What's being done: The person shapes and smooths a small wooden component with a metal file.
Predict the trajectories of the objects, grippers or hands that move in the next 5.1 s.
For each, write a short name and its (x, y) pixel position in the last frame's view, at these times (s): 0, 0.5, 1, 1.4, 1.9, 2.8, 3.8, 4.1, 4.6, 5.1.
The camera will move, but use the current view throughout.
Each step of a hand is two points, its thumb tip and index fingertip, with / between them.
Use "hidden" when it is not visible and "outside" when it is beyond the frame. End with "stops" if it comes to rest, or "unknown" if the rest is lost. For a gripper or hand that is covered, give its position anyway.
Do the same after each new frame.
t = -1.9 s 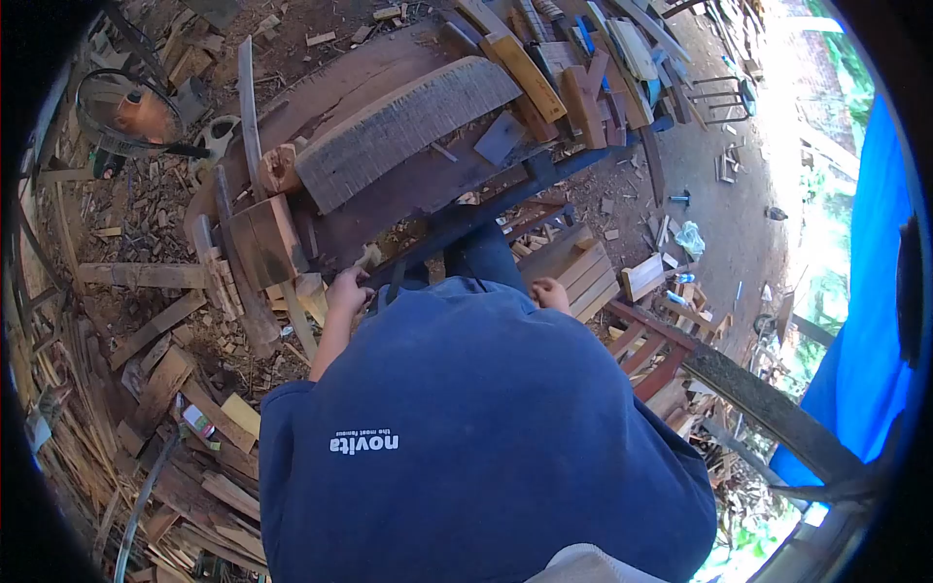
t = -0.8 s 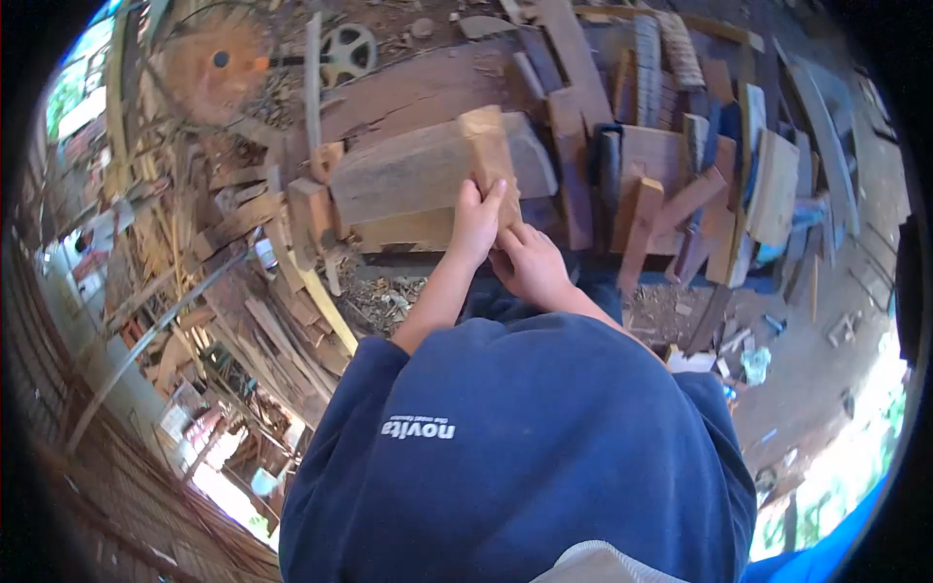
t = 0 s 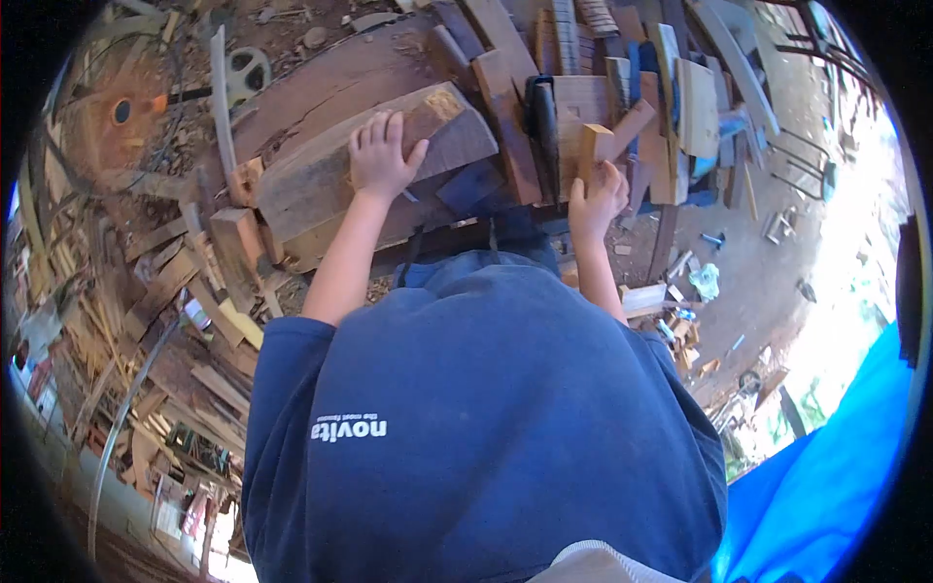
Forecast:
small wooden workpiece with a rough pale end: (413, 124) (409, 120) (407, 128) (405, 139) (406, 145) (402, 128) stops
long flat metal file: hidden hidden (663, 116) (486, 124) (421, 103) (428, 91) (441, 122) (416, 96) (429, 114) (441, 121)
left hand: (425, 143)/(398, 113) (418, 137)/(399, 113) (399, 132)/(391, 118) (404, 117)/(398, 106) (399, 112)/(394, 114) (382, 99)/(378, 111) (383, 101)/(386, 113) (390, 101)/(389, 112) stops
right hand: (581, 181)/(608, 161) (586, 184)/(615, 167) (652, 177)/(659, 167) (502, 169)/(510, 153) (461, 161)/(472, 153) (442, 136)/(452, 127) (507, 181)/(511, 170) (448, 135)/(452, 126) (467, 161)/(472, 150) (496, 177)/(501, 165)

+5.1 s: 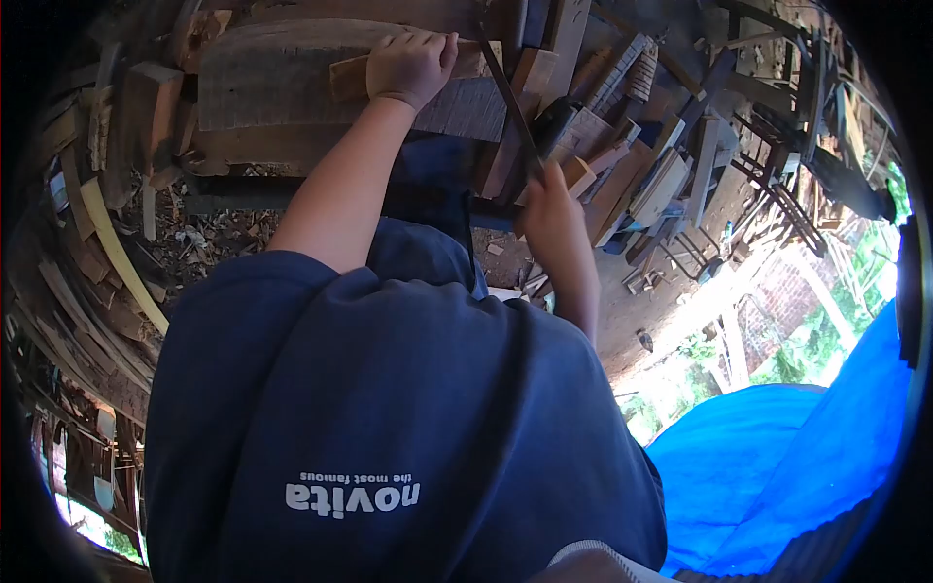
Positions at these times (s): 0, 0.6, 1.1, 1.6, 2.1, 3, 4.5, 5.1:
small wooden workpiece with a rough pale end: (415, 67) (415, 66) (421, 71) (429, 73) (429, 73) (425, 74) (414, 89) (416, 106)
long flat metal file: (507, 98) (490, 60) (492, 62) (496, 61) (493, 46) (501, 51) (523, 169) (493, 143)
left hand: (453, 37)/(434, 48) (451, 34)/(433, 45) (458, 46)/(445, 51) (458, 50)/(451, 49) (458, 51)/(450, 49) (460, 53)/(453, 50) (464, 107)/(454, 73) (452, 113)/(452, 93)
right hand: (533, 184)/(537, 173) (508, 136)/(515, 125) (496, 134)/(504, 122) (514, 136)/(520, 119) (506, 111)/(506, 105) (485, 110)/(485, 112) (506, 255)/(516, 236) (483, 235)/(492, 218)

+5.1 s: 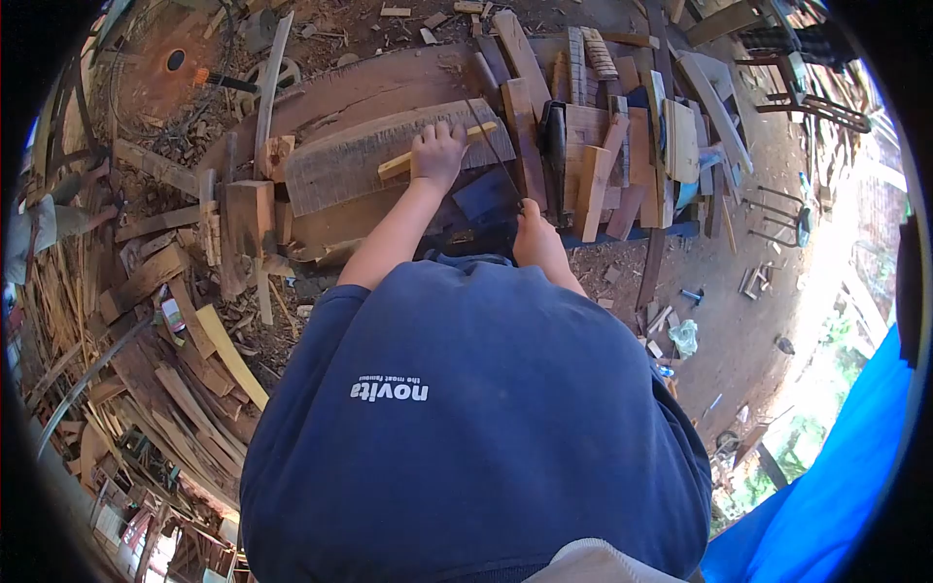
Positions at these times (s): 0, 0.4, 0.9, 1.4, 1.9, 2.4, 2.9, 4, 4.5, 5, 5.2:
small wooden workpiece with a rough pale end: (436, 150) (435, 149) (431, 145) (425, 146) (430, 138) (435, 134) (432, 138) (416, 125) stops
long flat metal file: (491, 146) (486, 139) (483, 134) (480, 127) (475, 118) (479, 122) (479, 128) (469, 115) (466, 118) (455, 99) (452, 93)
left hand: (464, 146)/(455, 131) (465, 143)/(453, 133) (466, 137)/(452, 125) (466, 136)/(450, 123) (468, 134)/(453, 117) (466, 132)/(450, 119) (470, 134)/(447, 123) (423, 91)/(421, 107) stops
right hand: (520, 219)/(524, 205) (520, 218)/(524, 203) (519, 213)/(522, 200) (509, 207)/(514, 196) (510, 181)/(510, 169) (515, 187)/(516, 171) (525, 202)/(525, 192) (514, 180)/(511, 171) (503, 173)/(503, 167) (490, 138)/(492, 132) (474, 121)/(476, 113)

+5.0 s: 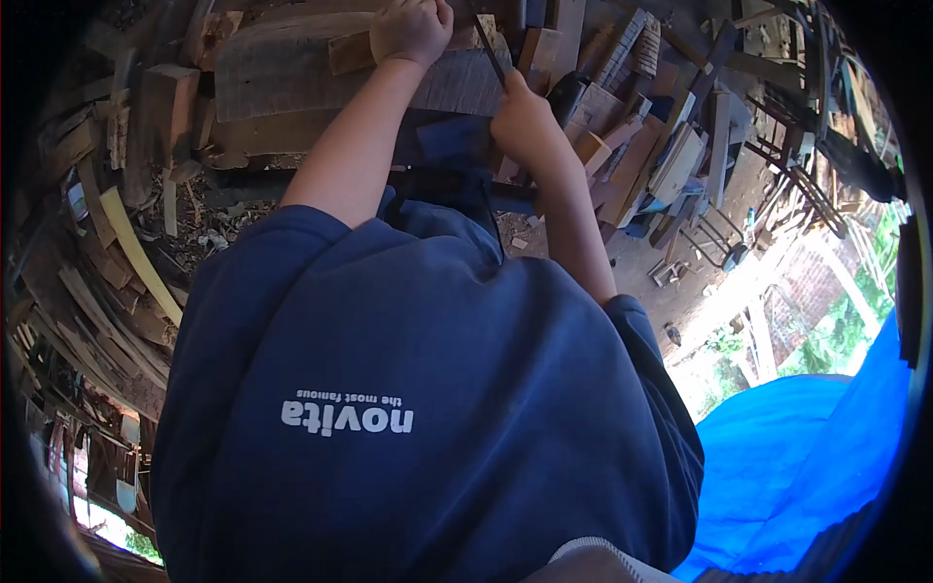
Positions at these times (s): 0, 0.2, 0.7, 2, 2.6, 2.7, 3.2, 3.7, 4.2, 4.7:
long flat metal file: (483, 34) (478, 21) (493, 66) (509, 73) (484, 56) (488, 79) (485, 27) (501, 80) (496, 44) (498, 37)
left hand: (441, 1)/(425, 18) outside/(421, 17) outside/(414, 15) outside/(421, 16) (446, 1)/(425, 19) (446, 2)/(427, 20) (445, 2)/(424, 20) (440, 2)/(424, 19) outside/(425, 18) outside/(415, 10)
right hand: (505, 102)/(508, 92) (490, 67)/(495, 56) (510, 148)/(510, 133) (541, 155)/(539, 149) (482, 119)/(489, 106) (494, 157)/(499, 147) (484, 78)/(494, 65) (516, 165)/(519, 156) (527, 138)/(527, 127) (543, 111)/(538, 111)

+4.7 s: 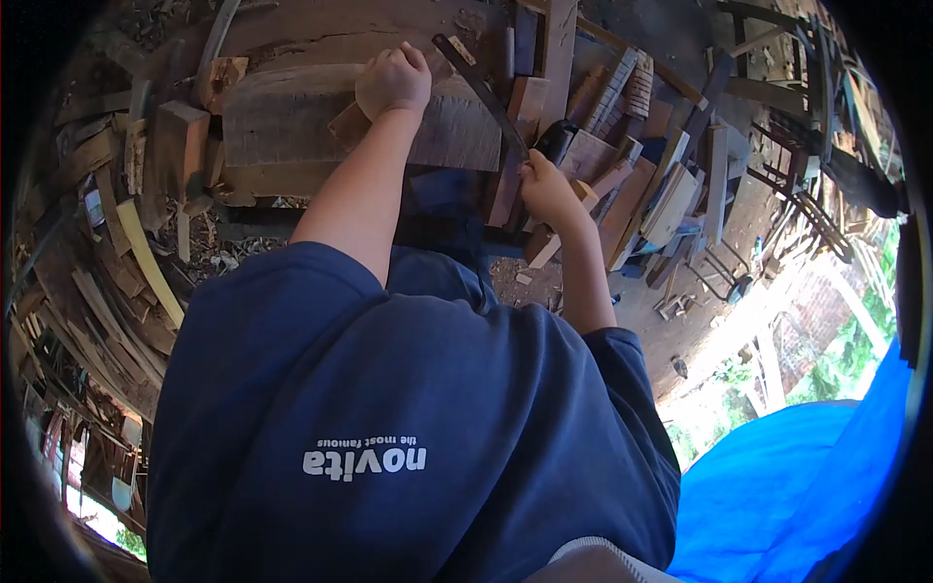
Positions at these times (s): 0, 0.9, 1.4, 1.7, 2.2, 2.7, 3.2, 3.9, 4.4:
long flat metal file: (481, 92) (378, 99) (373, 101) (370, 95) (390, 78) (398, 106) (531, 166) (480, 68) (473, 103)
left hand: (407, 46)/(403, 66) (438, 57)/(424, 71) stops
right hand: (524, 167)/(521, 165) (452, 144)/(446, 135) (455, 124)/(440, 109) (451, 134)/(439, 119) (432, 146)/(431, 142) (487, 142)/(474, 126) (604, 220)/(602, 206) (478, 133)/(485, 132) (481, 182)/(487, 181)

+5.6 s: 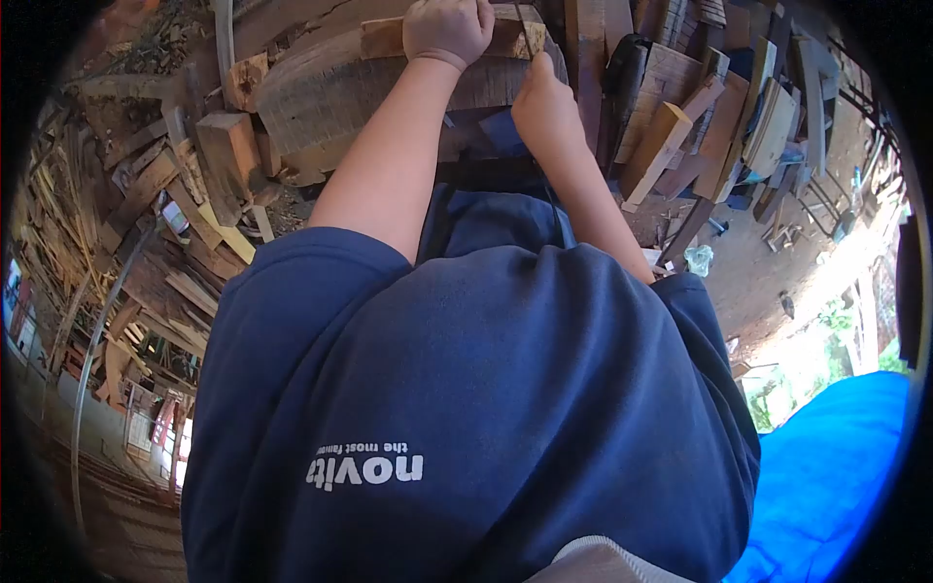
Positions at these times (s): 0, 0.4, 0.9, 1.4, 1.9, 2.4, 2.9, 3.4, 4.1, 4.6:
small wooden workpiece with a rough pale end: (452, 36) (456, 35) (449, 63) (436, 93) (429, 97) (434, 94) (429, 103) outside outside (429, 95)
long flat metal file: (522, 25) (530, 22) (532, 82) (513, 110) (572, 148) (642, 203) (468, 87) (501, 124) (511, 86) (489, 68)
left hand: outside/(465, 19) (490, 2)/(468, 17) (465, 17)/(455, 15) (462, 107)/(451, 72) (440, 110)/(405, 77) (444, 118)/(413, 83) (431, 111)/(404, 78) outside (421, 550)/(457, 560) (461, 78)/(450, 55)
right hand: (525, 81)/(532, 70) (599, 80)/(600, 64) (537, 187)/(546, 178) (547, 191)/(553, 183) (529, 185)/(540, 168) (523, 199)/(541, 188) (506, 181)/(508, 165) (500, 201)/(509, 183) (512, 172)/(525, 151) (512, 162)/(521, 139)

